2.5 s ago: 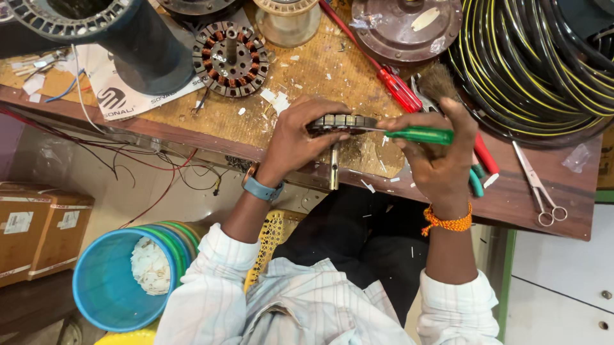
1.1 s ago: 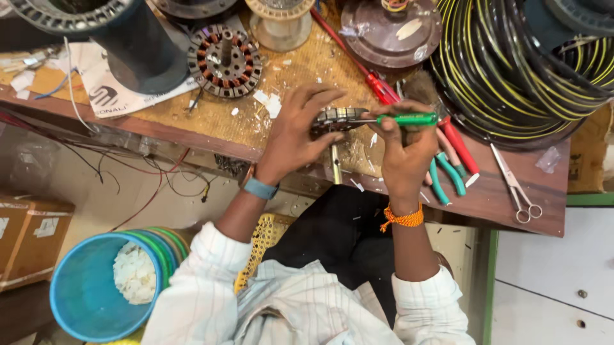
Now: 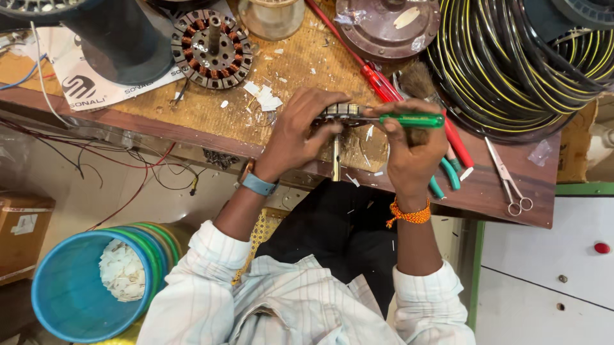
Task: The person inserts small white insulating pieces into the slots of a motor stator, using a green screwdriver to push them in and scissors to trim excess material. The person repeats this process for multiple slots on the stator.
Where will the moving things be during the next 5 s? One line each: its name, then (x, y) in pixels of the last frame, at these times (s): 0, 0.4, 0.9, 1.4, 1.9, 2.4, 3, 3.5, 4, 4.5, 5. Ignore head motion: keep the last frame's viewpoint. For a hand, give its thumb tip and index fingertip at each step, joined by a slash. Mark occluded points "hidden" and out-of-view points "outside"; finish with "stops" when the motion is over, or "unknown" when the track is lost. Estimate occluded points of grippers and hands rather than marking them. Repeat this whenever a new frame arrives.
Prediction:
copper-wound motor stator with shaft: (342, 114) (341, 110) (342, 112) (342, 113) (345, 117) (353, 118) (362, 117) (359, 120) (348, 120) (349, 118) (358, 116)
green screwdriver: (397, 120) (378, 140) (393, 121) (427, 120) (409, 125) (401, 138) (423, 153) (424, 127) (416, 124) (397, 144) (431, 138)
left hand: (341, 127)/(343, 97) (342, 117)/(339, 98) (346, 121)/(340, 101) (339, 124)/(336, 97) (345, 129)/(346, 102) (354, 129)/(355, 102) (358, 131)/(367, 96) (360, 132)/(371, 103) (355, 134)/(353, 95) (348, 125)/(343, 108) (355, 126)/(357, 98)
right hand: (387, 120)/(402, 105) (362, 125)/(372, 117) (386, 119)/(394, 110) (426, 115)/(424, 104) (407, 123)/(410, 111) (384, 137)/(393, 125) (408, 146)/(416, 137) (426, 121)/(427, 113) (412, 121)/(416, 108) (383, 133)/(390, 126) (421, 132)/(425, 124)

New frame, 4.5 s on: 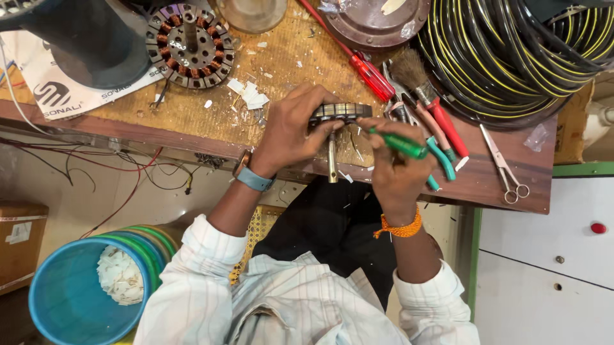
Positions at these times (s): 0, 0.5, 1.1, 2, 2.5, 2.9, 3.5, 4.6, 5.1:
copper-wound motor stator with shaft: (340, 113) (348, 111) (346, 114) (362, 112) (365, 124) (367, 130) (370, 133) (368, 127) (353, 126)
green screwdriver: (390, 140) (425, 132) (398, 117) (429, 143) (431, 140) (432, 153) (415, 163) (423, 153) (406, 143)
left hand: (339, 120)/(332, 104) (346, 121)/(347, 92) (351, 133)/(353, 92) (360, 127)/(361, 86) (366, 135)/(365, 112) (368, 141)/(368, 121) (365, 144)/(375, 125) (363, 142)/(379, 114) (354, 139)/(357, 111)
right hand: (374, 129)/(382, 121) (414, 126)/(418, 118) (388, 121)/(397, 108) (424, 143)/(430, 131) (420, 140)/(430, 126) (423, 149)/(430, 139) (400, 153)/(412, 147) (411, 150)/(420, 138) (389, 140)/(401, 125)

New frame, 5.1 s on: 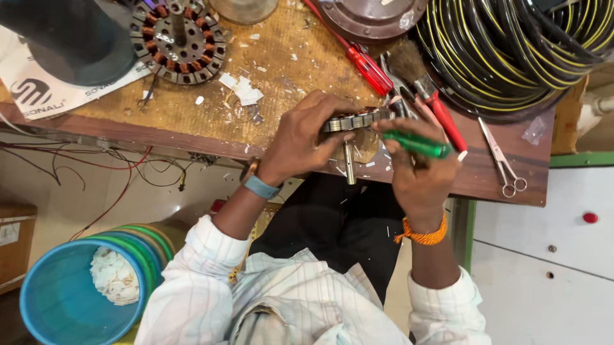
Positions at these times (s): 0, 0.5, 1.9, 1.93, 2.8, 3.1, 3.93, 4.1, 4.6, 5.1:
copper-wound motor stator with shaft: (349, 122) (359, 128) (350, 139) (349, 140) (351, 142) (350, 143) (346, 146) stops
green screwdriver: (405, 140) (400, 169) (393, 179) (392, 179) (423, 177) (411, 183) (405, 160) (425, 170) (406, 172) (410, 161)
left hand: (351, 135)/(353, 106) (357, 140)/(365, 118) (343, 168)/(362, 142) (342, 168)/(362, 144) (354, 173)/(360, 138) (349, 174)/(357, 134) (347, 172)/(356, 149) (347, 171)/(351, 151) (344, 170)/(354, 148) (344, 178)/(358, 154)
right hand: (387, 137)/(400, 121) (386, 156)/(395, 151) (379, 167)/(391, 160) (378, 168)/(391, 160) (418, 175)/(425, 171) (399, 178)/(409, 174) (397, 161)/(405, 157) (416, 163)/(419, 160) (393, 169)/(403, 164) (401, 157)/(405, 153)

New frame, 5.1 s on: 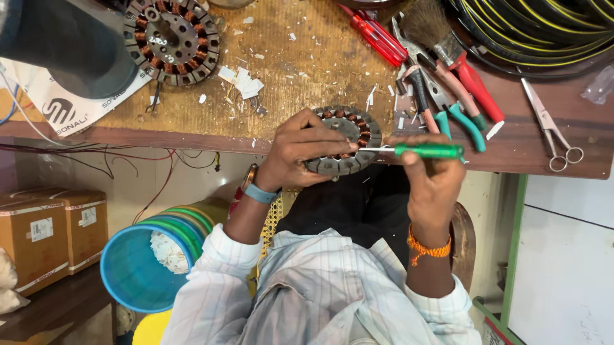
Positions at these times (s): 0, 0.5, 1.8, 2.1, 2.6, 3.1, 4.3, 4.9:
copper-wound motor stator with shaft: (341, 140) (341, 132) (322, 131) (321, 134) (325, 102) (303, 113) (334, 95) (370, 145)
green screwdriver: (413, 150) (451, 152) (375, 152) (365, 147) (436, 139) (451, 197) (397, 205) (470, 224)
left hand: (342, 170)/(352, 146) (340, 156)/(328, 130) (313, 157)/(316, 137) (309, 149)/(310, 123) (292, 124)/(298, 91) (296, 113)/(311, 92) (316, 118)/(315, 96) (348, 136)/(322, 88)
right hand: (400, 148)/(408, 140) (448, 152)/(452, 143) (355, 152)/(355, 130) (362, 137)/(350, 114) (402, 121)/(412, 92) (432, 180)/(418, 181) (395, 198)/(385, 193) (426, 193)/(447, 172)

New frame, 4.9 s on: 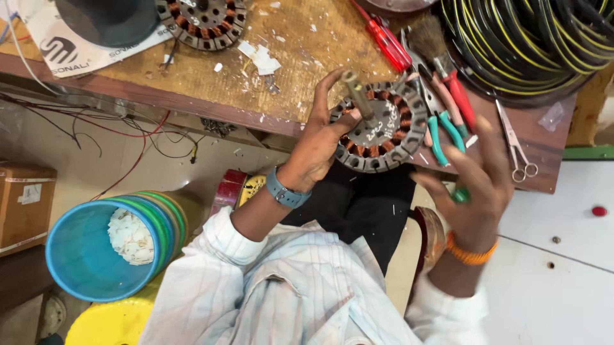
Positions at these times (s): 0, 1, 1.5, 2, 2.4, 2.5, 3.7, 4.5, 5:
copper-wound motor stator with shaft: (378, 127) (362, 122) (356, 119) (354, 126) (358, 110) (358, 109) (347, 102) (352, 105) (354, 111)
green screwdriver: (461, 195) (405, 141) (401, 128) (407, 133) (414, 121) (413, 120) (450, 133) (458, 126) (441, 124)
left hand: (359, 116)/(344, 69) (348, 150)/(343, 104) (340, 150)/(343, 106) (324, 150)/(320, 130) (346, 125)/(339, 97) (347, 124)/(340, 95) (347, 119)/(367, 99) (349, 121)/(350, 95) (353, 129)/(353, 85)
right hand: (423, 171)/(447, 147) (390, 136)/(378, 112) (388, 132)/(375, 103) (401, 140)/(377, 108) (394, 125)/(384, 98) (394, 125)/(383, 99) (438, 115)/(436, 115) (445, 124)/(456, 103) (431, 123)/(436, 103)

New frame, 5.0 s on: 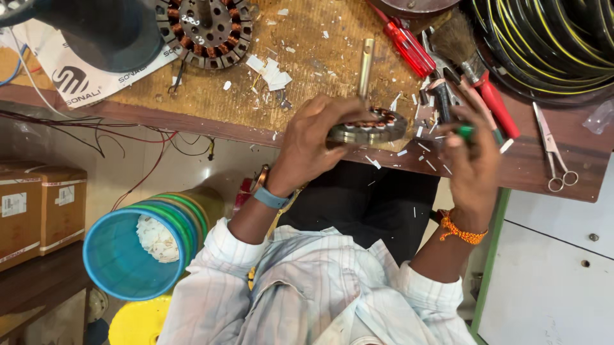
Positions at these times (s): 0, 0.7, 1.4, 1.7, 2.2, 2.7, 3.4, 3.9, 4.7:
copper-wound motor stator with shaft: (365, 127) (373, 135) (355, 108) (349, 108) (374, 107) stops
green screwdriver: (462, 131) (375, 62) stops
steel scissors: (552, 149) (552, 149) (552, 149) (552, 149) (552, 149) (564, 143) (545, 196) (420, 230) (390, 218)
small white insulating paper piece: hidden hidden hidden hidden hidden hidden hidden (416, 206) (407, 192)
left hand: (364, 141)/(364, 97) (369, 161)/(378, 112) (296, 131)/(276, 93) (242, 59)/(256, 40) (245, 58)/(237, 33) (212, 70)/(213, 65) (400, 190)/(409, 190) (418, 199)/(419, 197) (411, 183)/(403, 185)
right hand: (451, 131)/(457, 107) (410, 79)/(408, 63) (364, 98)/(364, 74) (360, 99)/(358, 69) (565, 150)/(543, 137) (549, 167)/(555, 164) (491, 204)/(512, 183) (382, 270)/(377, 228) (364, 255)/(356, 226)

